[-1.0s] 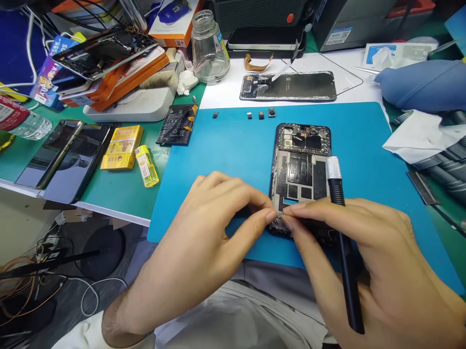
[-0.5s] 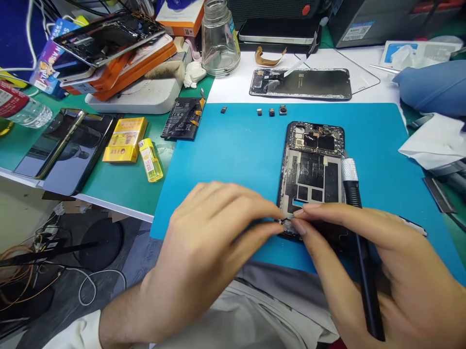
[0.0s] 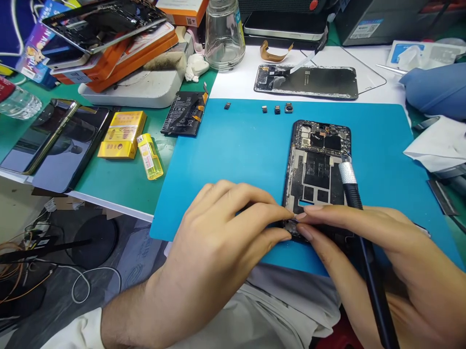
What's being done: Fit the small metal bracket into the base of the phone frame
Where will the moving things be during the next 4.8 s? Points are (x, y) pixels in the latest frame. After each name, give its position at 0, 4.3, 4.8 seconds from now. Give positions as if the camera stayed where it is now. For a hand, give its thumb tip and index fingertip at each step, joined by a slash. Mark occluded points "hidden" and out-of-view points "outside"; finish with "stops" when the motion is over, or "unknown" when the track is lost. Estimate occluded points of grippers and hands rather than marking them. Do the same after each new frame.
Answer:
left hand: (291, 225)/(290, 215) (293, 223)/(279, 231) (294, 220)/(281, 230)

